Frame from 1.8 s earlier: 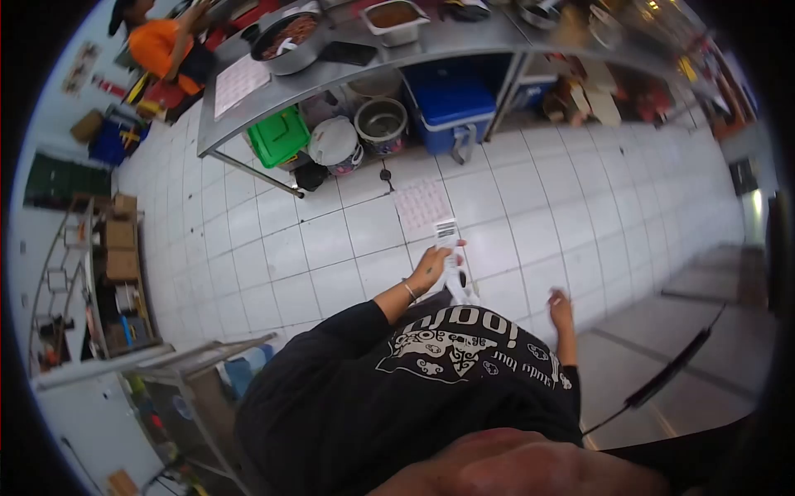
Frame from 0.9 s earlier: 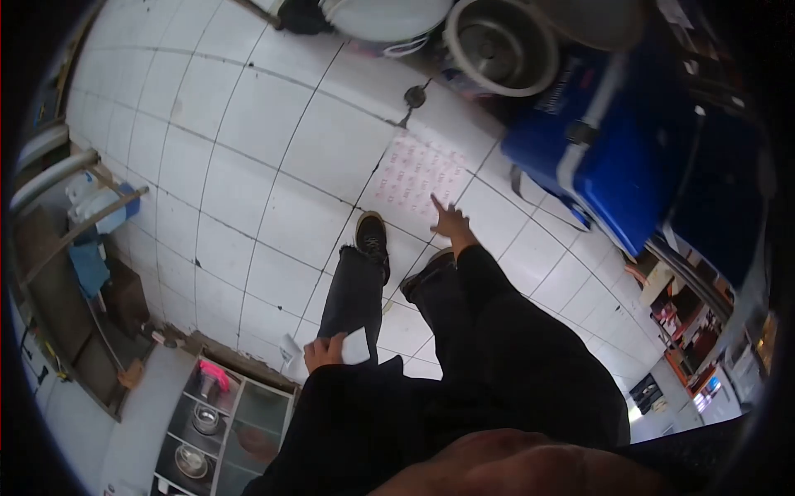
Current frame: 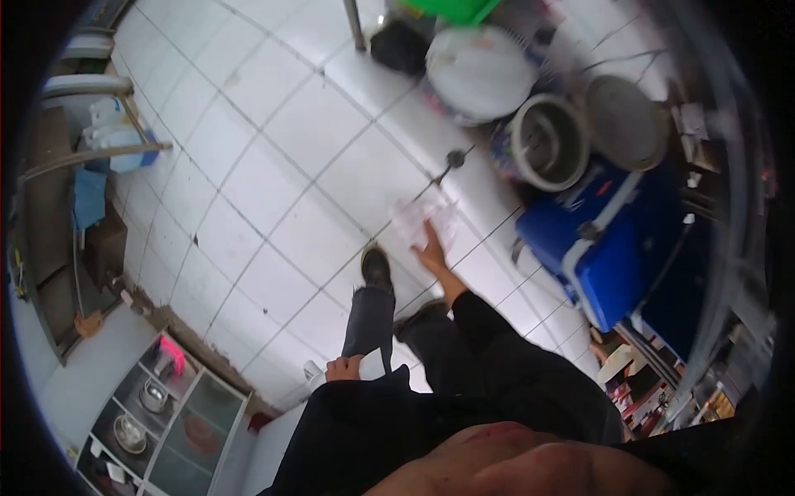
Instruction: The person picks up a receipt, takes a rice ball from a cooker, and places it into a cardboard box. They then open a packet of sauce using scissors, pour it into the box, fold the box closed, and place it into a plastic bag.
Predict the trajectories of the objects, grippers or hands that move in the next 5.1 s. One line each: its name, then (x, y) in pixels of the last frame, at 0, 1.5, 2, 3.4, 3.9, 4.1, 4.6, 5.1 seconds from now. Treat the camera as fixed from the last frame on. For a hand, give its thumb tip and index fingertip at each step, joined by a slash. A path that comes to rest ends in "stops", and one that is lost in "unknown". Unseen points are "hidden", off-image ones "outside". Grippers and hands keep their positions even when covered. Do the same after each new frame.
long white printed receipt: (370, 365) hidden hidden hidden hidden hidden outside outside

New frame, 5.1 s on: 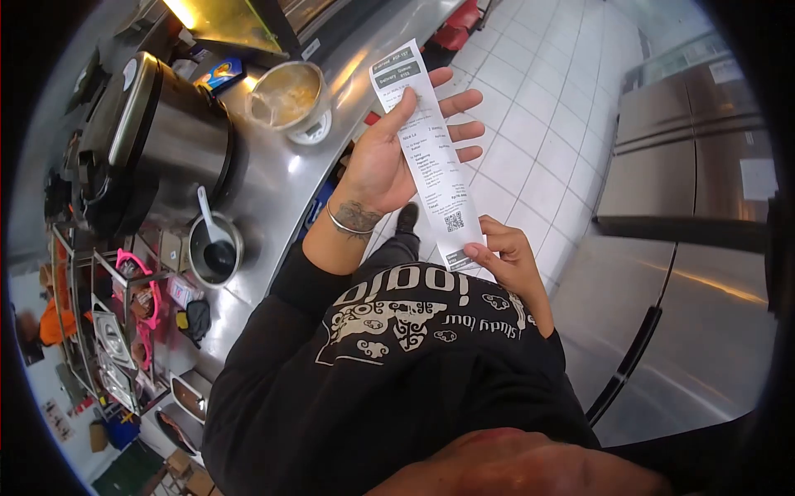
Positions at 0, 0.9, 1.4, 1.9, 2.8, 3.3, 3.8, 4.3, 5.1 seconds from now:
long white printed receipt: (431, 156) outside outside (466, 44) (510, 268) (526, 291) (514, 282) (542, 257) (452, 187)
left hand: (405, 89)/(447, 74) outside outside (413, 28)/(411, 22) (468, 297)/(458, 293) (483, 330)/(475, 321) (521, 281)/(512, 285) (552, 261)/(551, 265) (444, 209)/(439, 199)
right hand: (467, 250)/(460, 250) (561, 35)/(524, 53) (548, 33)/(523, 15) (516, 53)/(503, 58) (536, 224)/(536, 227) (552, 254)/(546, 257) (585, 248)/(583, 246) (578, 200)/(577, 201) (345, 110)/(344, 108)

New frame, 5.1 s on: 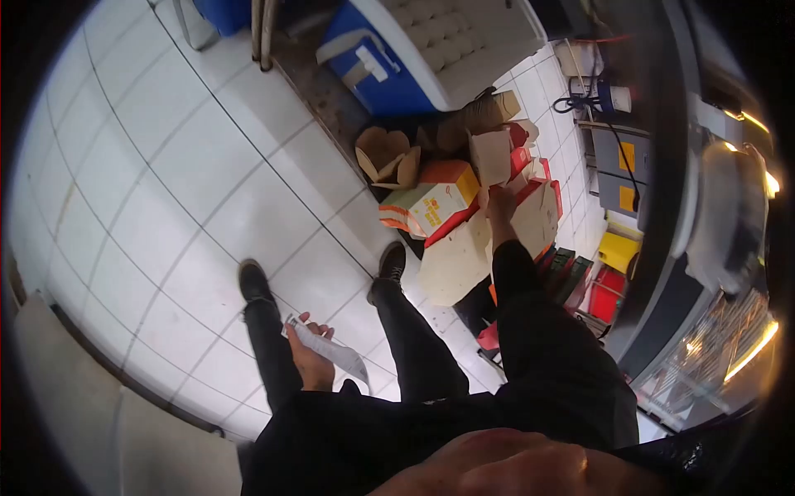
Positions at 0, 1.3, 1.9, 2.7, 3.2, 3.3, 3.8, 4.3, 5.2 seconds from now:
long white printed receipt: (329, 350) (344, 339) (294, 326) hidden hidden hidden hidden hidden hidden
red and white cardboard food box: hidden (529, 133) (395, 212) hidden hidden hidden hidden hidden hidden
left hand: (287, 324)/(306, 315) (325, 310)/(344, 311) (325, 329)/(291, 309) unknown
right hand: (494, 194)/(496, 194) (529, 139)/(532, 141) (389, 290)/(397, 259) unknown

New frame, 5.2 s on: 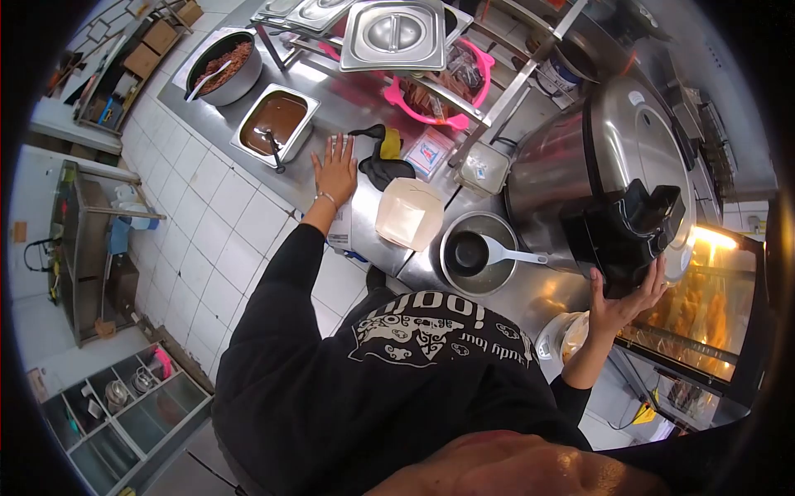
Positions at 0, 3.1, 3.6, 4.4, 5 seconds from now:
long white printed receipt: (339, 223) hidden (355, 113) stops
steel rice cooker lid: (646, 174) hidden (647, 191) (631, 156) (631, 156)
white rice ball: hidden hidden (269, 264) (226, 244) (193, 151)
plain white paper wrapper: hidden hidden (273, 253) (234, 241) (200, 150)

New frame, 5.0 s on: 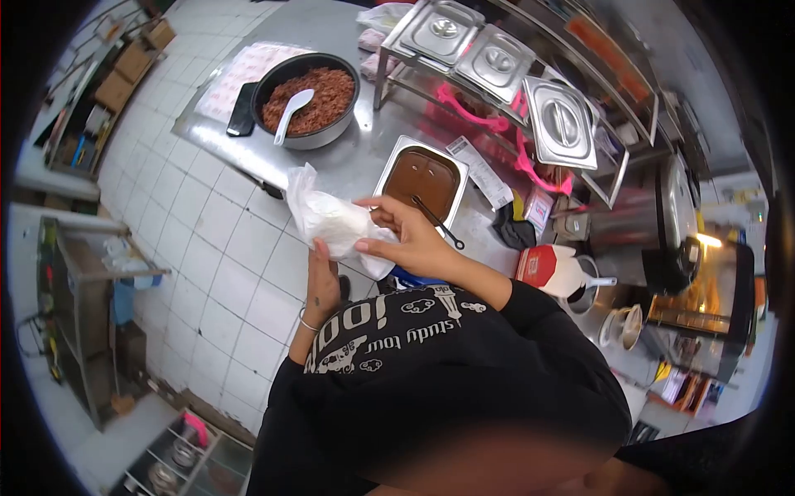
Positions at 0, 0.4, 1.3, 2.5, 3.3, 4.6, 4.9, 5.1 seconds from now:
white rice ball: (335, 224) (357, 214) (521, 279) hidden (543, 276) stops
plain white paper wrapper: (333, 219) (365, 207) (527, 273) (587, 254) (501, 246) stops
left hand: (319, 239)/(337, 222) (322, 197)/(355, 190) (530, 277)/(538, 263) (605, 271)/(609, 245) (509, 271)/(526, 243) (502, 191)/(518, 186) (406, 163)/(418, 169) (387, 140)/(392, 147)
right hand: (360, 246)/(355, 209) (378, 224)/(393, 192) (561, 296)/(554, 279) (643, 287)/(652, 269) (594, 307)/(591, 301) (625, 90)/(623, 84) (554, 87)/(541, 91) (513, 190)/(508, 184)

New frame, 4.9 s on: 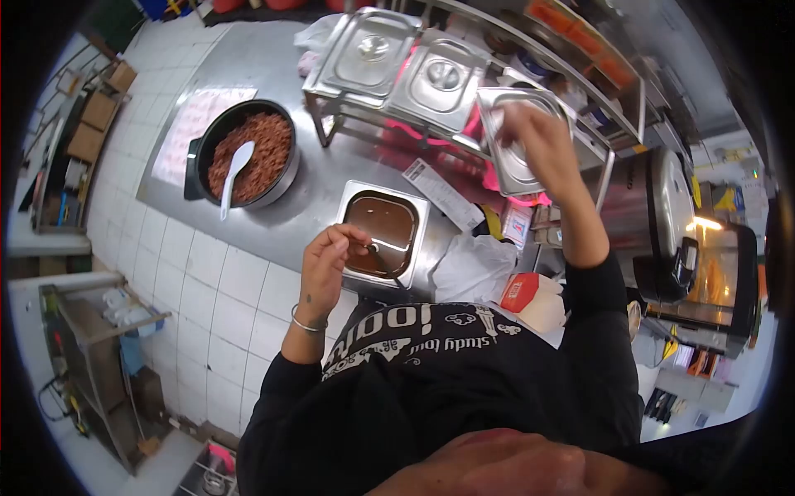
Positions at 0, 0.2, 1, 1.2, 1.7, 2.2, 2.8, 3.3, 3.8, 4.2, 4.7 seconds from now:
long white printed receipt: (442, 195) (442, 195) (440, 192) (435, 220) (444, 219) (444, 219) hidden hidden hidden hidden hidden
left hand: (341, 240)/(356, 242) (322, 208)/(332, 211) (332, 204)/(332, 202) (321, 211)/(321, 211) (310, 240)/(301, 227) (396, 374)/(396, 364) (438, 355)/(435, 346) (597, 387)/(593, 383) (600, 375)/(596, 372) (661, 382)/(659, 380) (700, 355)/(700, 353)
right hand: (509, 113)/(494, 115) (464, 256)/(462, 241) (447, 230)/(462, 210) (436, 240)/(447, 227) (448, 268)/(459, 253) (458, 437)/(457, 428) (479, 450)/(476, 449) (502, 464)/(502, 461) (595, 431)/(595, 429) (596, 431)/(593, 432) (646, 404)/(645, 403)

